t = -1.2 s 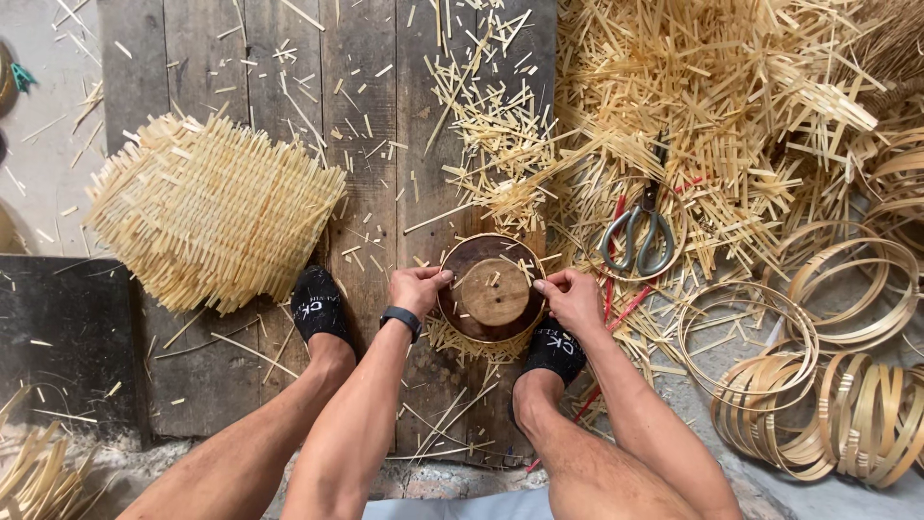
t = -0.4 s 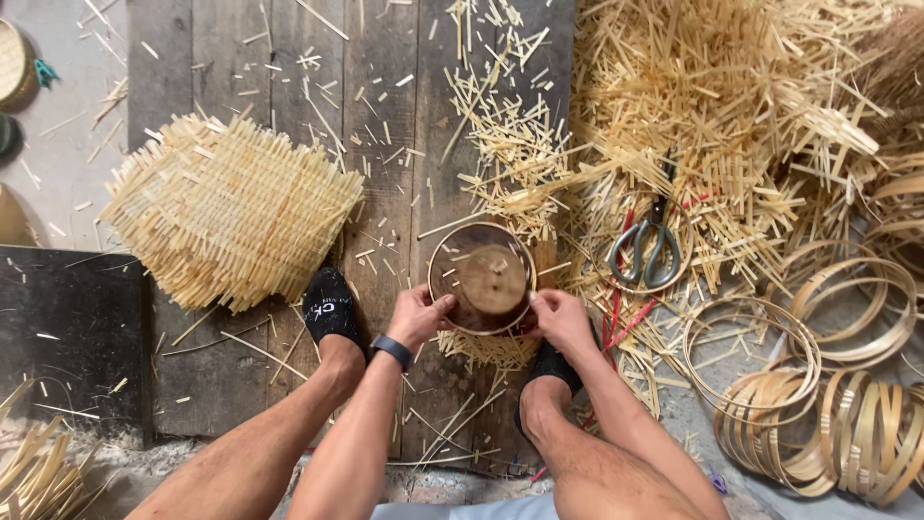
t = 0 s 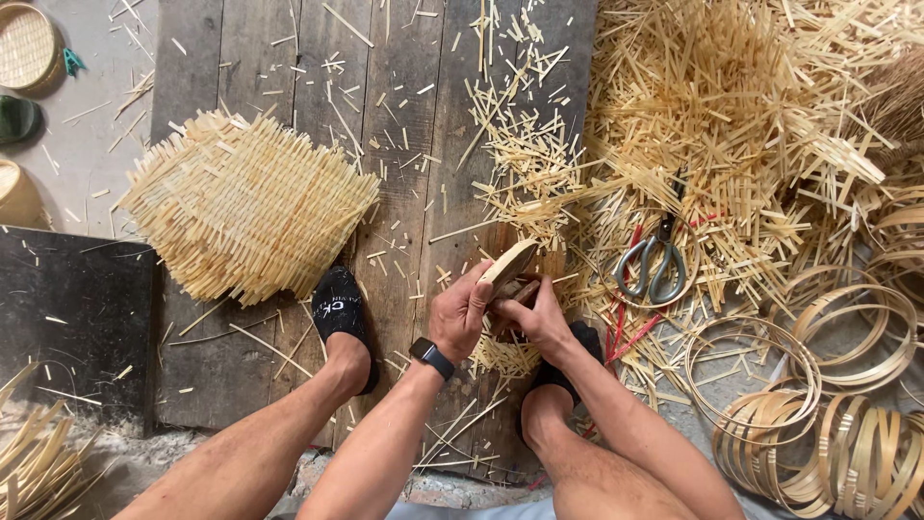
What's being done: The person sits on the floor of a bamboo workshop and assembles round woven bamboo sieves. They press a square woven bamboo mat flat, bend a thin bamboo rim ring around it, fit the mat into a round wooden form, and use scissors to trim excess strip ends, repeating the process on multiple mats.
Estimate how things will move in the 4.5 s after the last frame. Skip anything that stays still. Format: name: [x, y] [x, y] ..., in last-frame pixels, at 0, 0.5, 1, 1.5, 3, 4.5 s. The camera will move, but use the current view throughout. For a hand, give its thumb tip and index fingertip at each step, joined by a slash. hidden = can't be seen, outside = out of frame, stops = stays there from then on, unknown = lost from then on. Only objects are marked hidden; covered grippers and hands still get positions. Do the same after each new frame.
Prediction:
round dark wooden form: [515, 290] [558, 305] [538, 306] [492, 268] hidden hidden
round woven bamboo sieve: [505, 266] [432, 283] outside stops
square woven bamboo mat: [250, 205] [250, 205] [250, 205] [250, 205] [488, 278] [497, 269]
left hand: [480, 282]/[483, 258] [398, 295]/[399, 299] [511, 257]/[506, 255] [348, 252]/[319, 200] [433, 284]/[416, 268] [508, 277]/[534, 247]
right hand: [500, 302]/[518, 278] [587, 321]/[564, 303] [571, 319]/[550, 290] [535, 298]/[530, 295] [558, 299]/[568, 288] [684, 258]/[678, 243]

